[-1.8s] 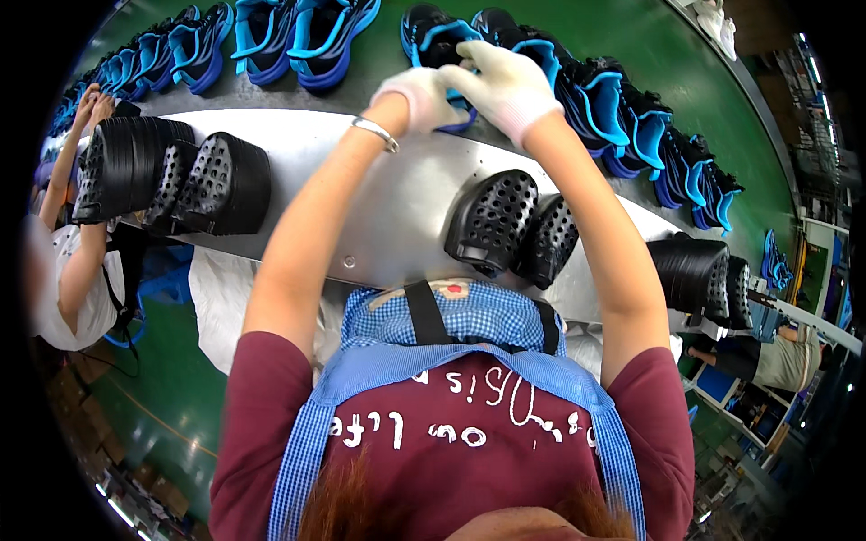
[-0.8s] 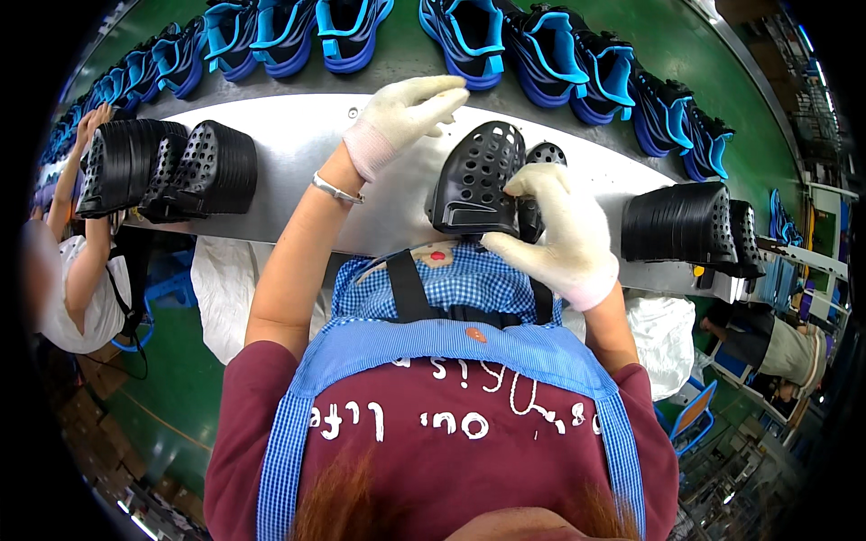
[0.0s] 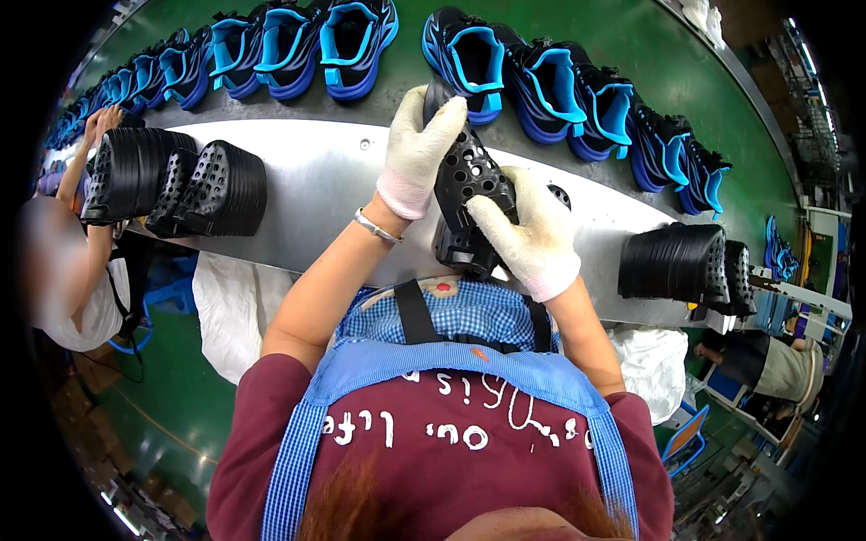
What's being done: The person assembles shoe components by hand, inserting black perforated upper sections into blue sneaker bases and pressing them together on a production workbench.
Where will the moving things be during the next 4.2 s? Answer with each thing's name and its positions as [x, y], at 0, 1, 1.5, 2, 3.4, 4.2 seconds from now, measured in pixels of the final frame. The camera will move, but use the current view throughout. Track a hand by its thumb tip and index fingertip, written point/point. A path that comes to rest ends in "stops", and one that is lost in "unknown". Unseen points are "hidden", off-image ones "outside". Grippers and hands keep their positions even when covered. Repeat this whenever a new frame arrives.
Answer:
black and blue sneaker: [464, 65] [445, 53] [438, 56] [433, 57] [403, 50] [377, 60]
black perforated shoe insert: [463, 165] [455, 62] hidden hidden hidden hidden
black perforated shoe insert: [555, 203] [555, 203] [555, 203] [555, 203] [538, 232] [526, 227]
left hand: [457, 103]/[457, 99] [476, 109]/[471, 95] [473, 117]/[459, 109] [462, 114]/[446, 109] [394, 81]/[387, 61] [552, 163]/[553, 210]
right hand: [473, 205]/[495, 178] [462, 62]/[485, 63] [445, 65]/[457, 67] [462, 64]/[460, 64] [527, 270]/[549, 241] [554, 270]/[573, 219]

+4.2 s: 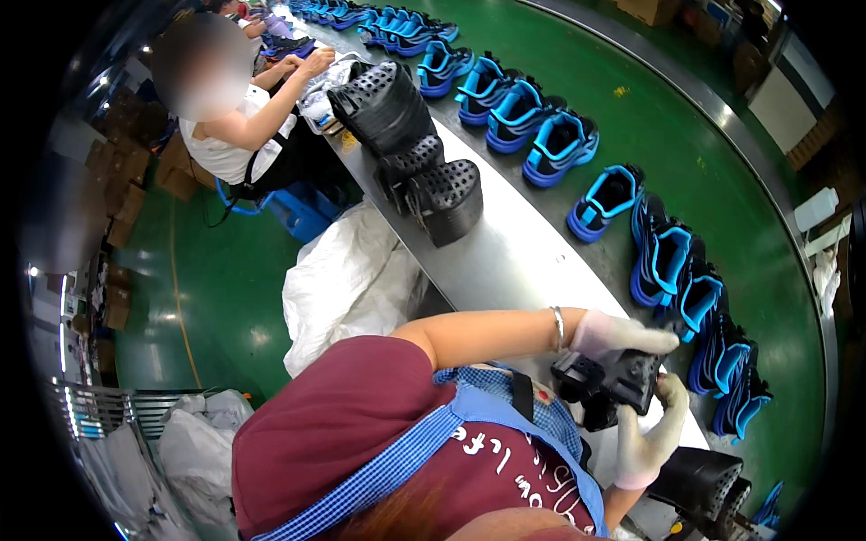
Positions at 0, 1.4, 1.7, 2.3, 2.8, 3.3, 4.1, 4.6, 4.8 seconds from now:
black and blue sneaker: [659, 257] [653, 231] [650, 229] [649, 223] [622, 207] [583, 180] stops
black perforated shoe insert: [633, 372] [670, 256] [652, 242] hidden hidden hidden hidden hidden hidden
black perforated shoe insert: [600, 361] [600, 361] [600, 361] [600, 361] [600, 361] [590, 343] [622, 337] [626, 343] [614, 324]
left hand: [670, 342]/[648, 374] [652, 289]/[655, 277] [640, 292]/[635, 286] [637, 289]/[627, 281] [615, 254]/[609, 244] [603, 234]/[606, 212] [649, 292]/[647, 300] [654, 288]/[645, 274] [629, 279]/[632, 267]
right hand: [625, 413]/[659, 385] [681, 255]/[693, 269] [645, 249]/[657, 259] [642, 234]/[651, 245] [637, 223]/[642, 226] [585, 372]/[610, 346] [629, 373]/[647, 343] [620, 357]/[630, 345] [617, 347]/[631, 338]

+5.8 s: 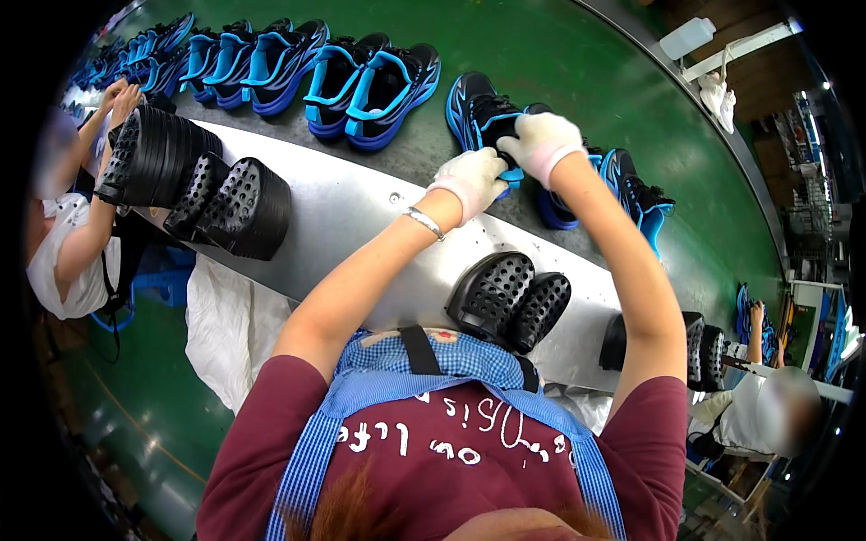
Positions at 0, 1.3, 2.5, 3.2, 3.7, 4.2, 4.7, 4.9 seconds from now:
black and blue sneaker: [483, 124] [465, 124] [430, 112] stops
black and blue sneaker: [558, 183] [558, 183] [558, 183] [558, 183] [558, 183] [524, 138] [511, 132] [500, 130]
black perforated shoe insert: [540, 310] [540, 310] [549, 329] [541, 287] [553, 234] [558, 186] [520, 143] hidden
left hand: [504, 185]/[499, 175] [488, 179]/[473, 169] [512, 251]/[524, 232] [550, 264]/[563, 248] [550, 222]/[557, 217] [533, 204]/[536, 176] [527, 198]/[513, 190] [523, 200]/[509, 191]
right hand: [508, 143]/[525, 145] [470, 131]/[483, 135] [529, 348]/[551, 337] [538, 340]/[562, 311] [555, 274]/[565, 271] [580, 192]/[590, 207] [520, 154]/[527, 159] [509, 151]/[510, 151]

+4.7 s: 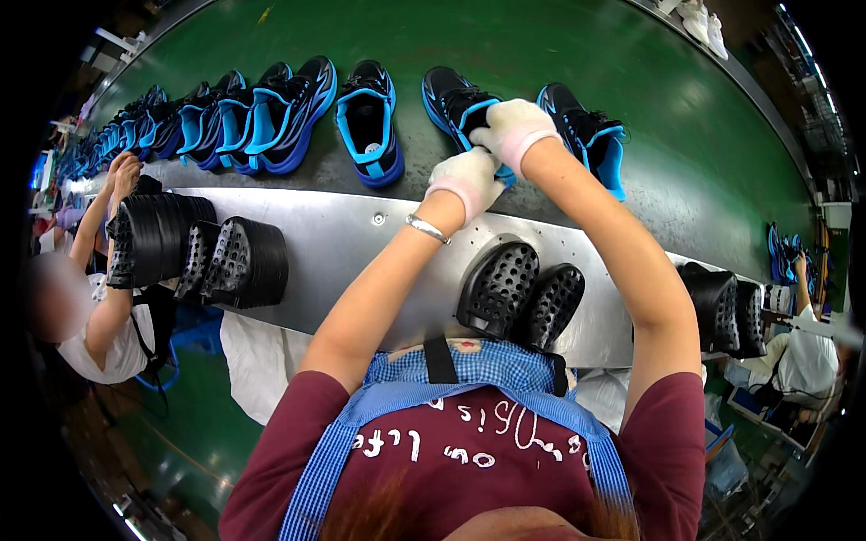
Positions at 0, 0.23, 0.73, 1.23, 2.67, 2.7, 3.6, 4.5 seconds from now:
black and blue sneaker: [463, 114] [454, 115] [452, 115] [449, 139] [401, 133] [402, 135] [371, 130] [371, 130]
black perforated shoe insert: [502, 287] [502, 287] [502, 287] [502, 287] [502, 287] [502, 287] [514, 263] [562, 196]
left hand: [505, 178]/[492, 172] [504, 180]/[488, 174] [490, 178]/[477, 174] [432, 156]/[434, 139] [377, 99]/[361, 85] [382, 103]/[368, 87] [514, 213]/[540, 208] [521, 176]/[527, 168]
right hand: [481, 134]/[495, 135] [472, 133]/[476, 132] [458, 126]/[469, 123] [506, 178]/[516, 170] [497, 329]/[510, 288] [497, 332]/[509, 292] [528, 327]/[548, 278] [577, 235]/[594, 237]

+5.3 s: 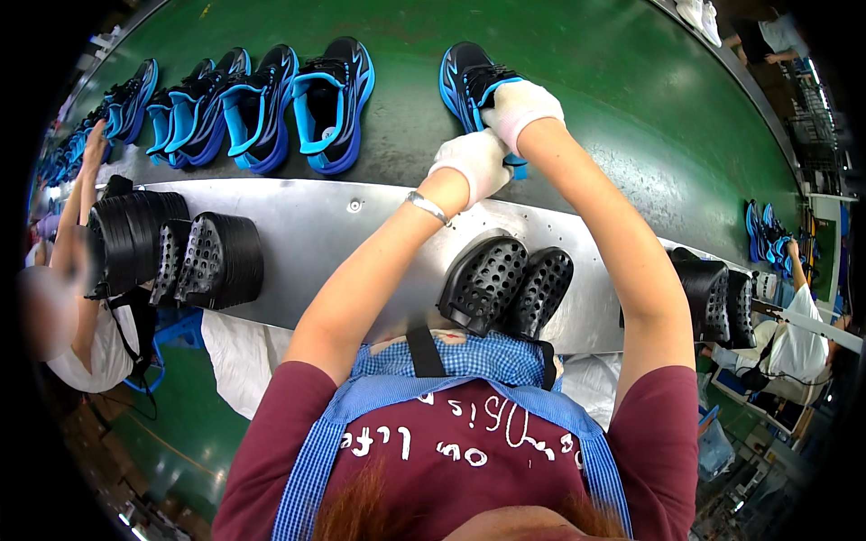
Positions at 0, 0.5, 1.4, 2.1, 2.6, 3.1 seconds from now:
black and blue sneaker: [478, 97] [474, 94] [489, 110] [458, 86] [480, 95] [470, 98]
left hand: [511, 170]/[502, 153] [508, 164]/[493, 155] [452, 105]/[447, 89] [453, 77]/[446, 66] [465, 100]/[445, 62] [459, 106]/[442, 69]
right hand: [488, 111]/[501, 113] [485, 106]/[496, 110] [604, 310]/[598, 307] [601, 374]/[592, 380] [591, 356]/[584, 366] [573, 351]/[573, 354]

